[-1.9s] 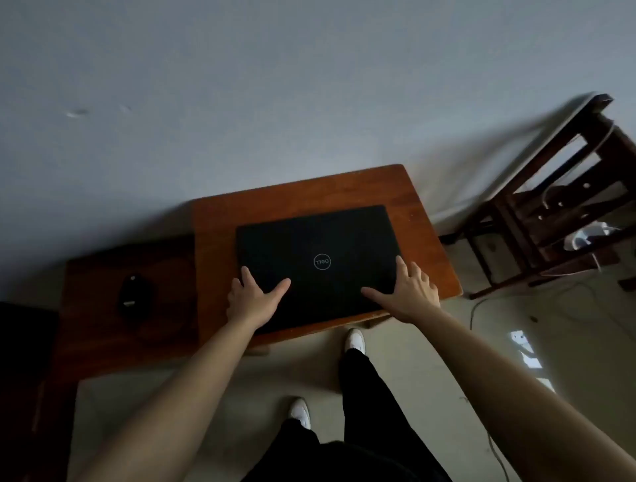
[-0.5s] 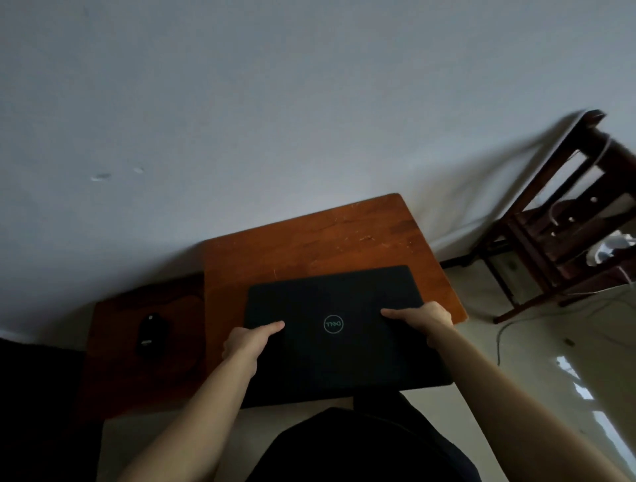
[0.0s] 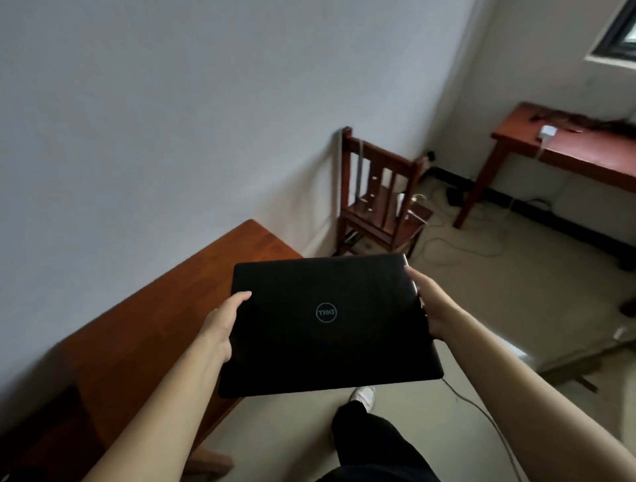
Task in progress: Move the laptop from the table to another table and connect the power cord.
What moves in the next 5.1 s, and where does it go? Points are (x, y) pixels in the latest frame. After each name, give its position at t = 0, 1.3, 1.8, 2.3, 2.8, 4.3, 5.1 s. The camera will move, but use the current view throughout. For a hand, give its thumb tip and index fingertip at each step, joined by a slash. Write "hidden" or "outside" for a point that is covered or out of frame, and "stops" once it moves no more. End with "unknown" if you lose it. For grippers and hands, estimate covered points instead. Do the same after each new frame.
black Dell laptop: (328, 323) (541, 223) (567, 188) (612, 159) (617, 145) (621, 150) (621, 154)
left hand: (256, 292)/(253, 305) (490, 180)/(497, 187) (529, 150)/(527, 159) (575, 126)/(575, 131) (587, 116)/(585, 123) (591, 118)/(595, 127) (574, 129)/(571, 128)
right hand: (399, 266)/(385, 290) (631, 225)/(612, 235) outside outside outside outside (607, 137)/(617, 133)

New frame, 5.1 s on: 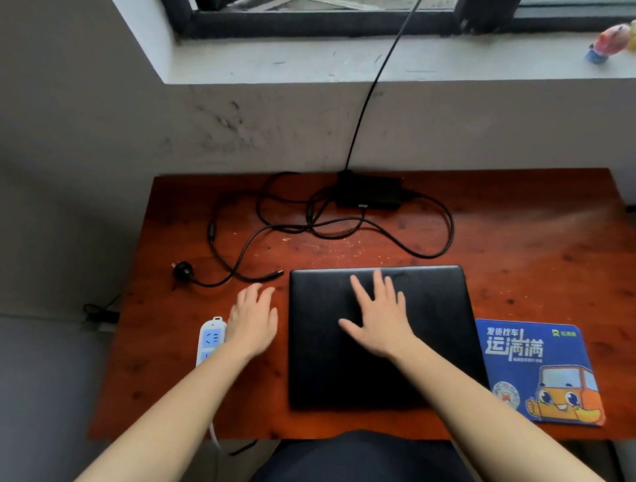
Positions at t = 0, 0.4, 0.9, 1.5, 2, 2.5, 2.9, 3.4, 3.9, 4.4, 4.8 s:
black power cord with mains plug: (183, 271) (183, 271) (183, 271) (183, 271) (183, 271) (183, 271) (183, 271) (183, 271) (183, 271) (224, 310) (235, 333)
black charger cable with barrel connector: (272, 275) (276, 275) (280, 291) stops
left hand: (272, 307)/(269, 286) (274, 284)/(272, 263) (274, 295)/(276, 288) (272, 292)/(276, 285) (276, 287)/(280, 281) (272, 285)/(281, 278) (275, 285)/(274, 278) (243, 312)/(242, 295) (234, 371)/(196, 327) (234, 373)/(195, 327) (234, 367)/(195, 327)
right hand: (341, 317)/(356, 273) (309, 337)/(322, 291) (307, 338)/(322, 291) (307, 339)/(322, 291) (308, 340)/(322, 291) (308, 339)/(323, 291) (308, 338)/(323, 291) (305, 336)/(321, 290) (231, 299)/(212, 265) (228, 325)/(237, 296) (236, 346)/(254, 353)

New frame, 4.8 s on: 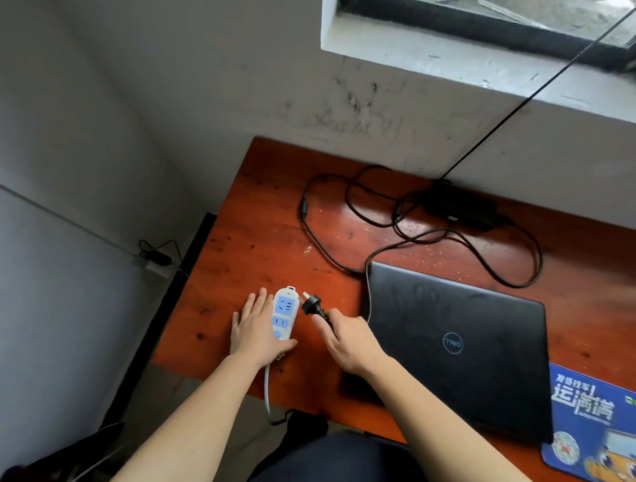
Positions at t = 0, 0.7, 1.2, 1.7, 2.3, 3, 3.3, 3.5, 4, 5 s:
white and blue power strip: (283, 314) (272, 322) (270, 326) (261, 321) (280, 323) (295, 324) (299, 315) (297, 307) (262, 303) (292, 324)
black power cord with mains plug: (312, 305) (305, 323) (299, 325) (298, 322) (302, 322) (309, 315) (313, 307) (313, 299) (278, 286) (296, 308)
left hand: (299, 338)/(268, 289) (275, 352)/(253, 293) (277, 356)/(241, 305) (272, 347)/(241, 312) (270, 357)/(260, 320) (280, 359)/(276, 330) (279, 346)/(279, 315) (286, 343)/(282, 310) (271, 312)/(252, 296) (280, 313)/(266, 297)
right hand: (316, 317)/(330, 329) (310, 339)/(313, 325) (303, 342)/(307, 326) (304, 342)/(307, 324) (308, 336)/(322, 336) (309, 330)/(330, 328) (313, 323)/(330, 317) (314, 313)/(331, 311) (336, 328)/(344, 277) (365, 315)/(366, 277)

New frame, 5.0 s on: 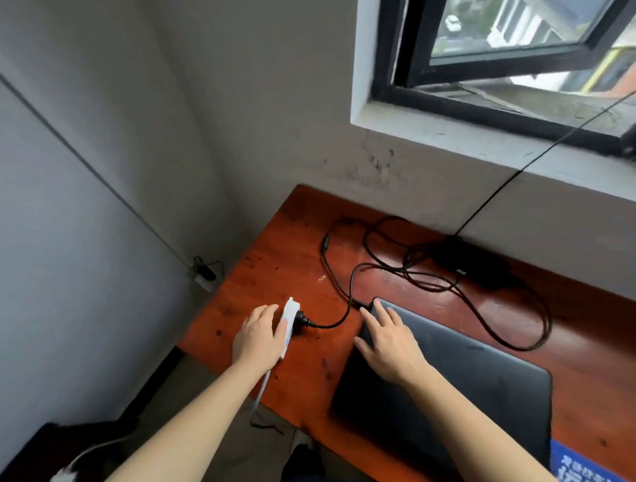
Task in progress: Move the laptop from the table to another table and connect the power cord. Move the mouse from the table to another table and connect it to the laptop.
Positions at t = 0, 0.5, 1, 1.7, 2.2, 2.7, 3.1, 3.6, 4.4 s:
left hand: (282, 318)/(275, 304) outside unknown
right hand: (354, 335)/(363, 303) (192, 412)/(190, 358) unknown

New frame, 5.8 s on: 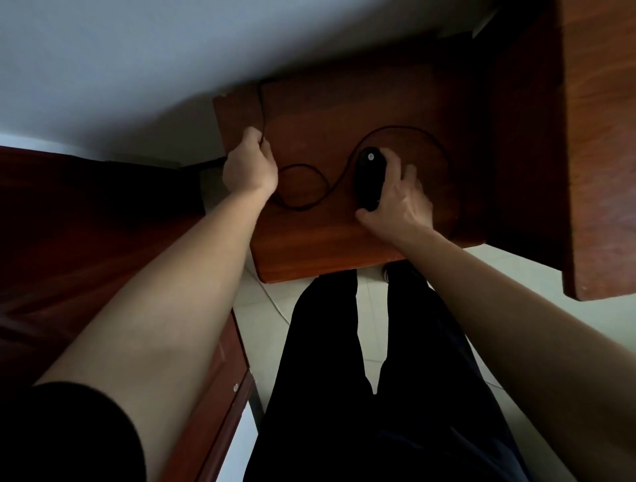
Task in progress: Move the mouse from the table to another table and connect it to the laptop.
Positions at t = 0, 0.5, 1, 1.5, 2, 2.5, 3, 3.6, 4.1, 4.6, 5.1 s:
black wired mouse: (370, 179) (376, 180) (531, 224) hidden hidden hidden hidden hidden hidden hidden hidden
left hand: (266, 139)/(260, 140) (272, 210)/(274, 209) (267, 219)/(273, 221) unknown
right hand: (360, 213)/(384, 151) (367, 214)/(391, 149) (465, 252)/(574, 187) unknown

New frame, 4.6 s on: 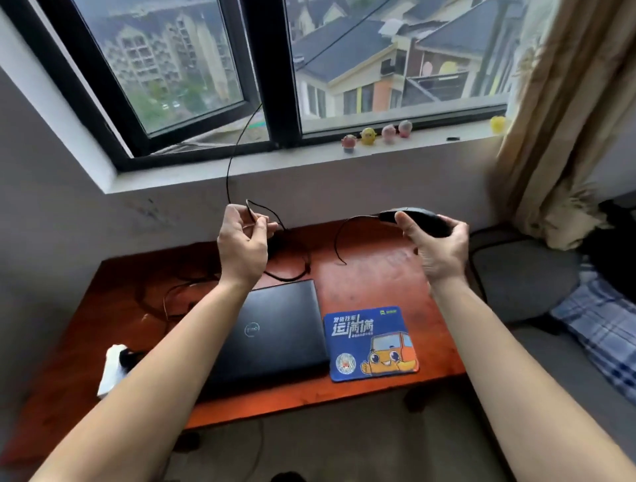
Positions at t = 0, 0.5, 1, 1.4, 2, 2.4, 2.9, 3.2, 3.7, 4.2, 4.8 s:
black wired mouse: (417, 222) (391, 200) (363, 301) (363, 336) stops
left hand: (259, 217)/(255, 218) (277, 169)/(276, 168) (278, 279)/(276, 281) (270, 330)/(269, 328) (241, 346)/(248, 349) (231, 337)/(228, 347) (243, 280)/(236, 286) (238, 289)/(239, 291) (197, 315)/(193, 317) (191, 365)/(188, 360) (184, 343)/(183, 344)
right hand: (403, 215)/(434, 215) (371, 186)/(396, 187) (342, 293)/(368, 287) (342, 337)/(370, 325) (334, 324)/(353, 306) (303, 331)/(312, 309) (290, 347)/(298, 323) (291, 348)/(299, 324) (281, 315)/(293, 300) (238, 370)/(238, 364) (290, 309)/(290, 307)

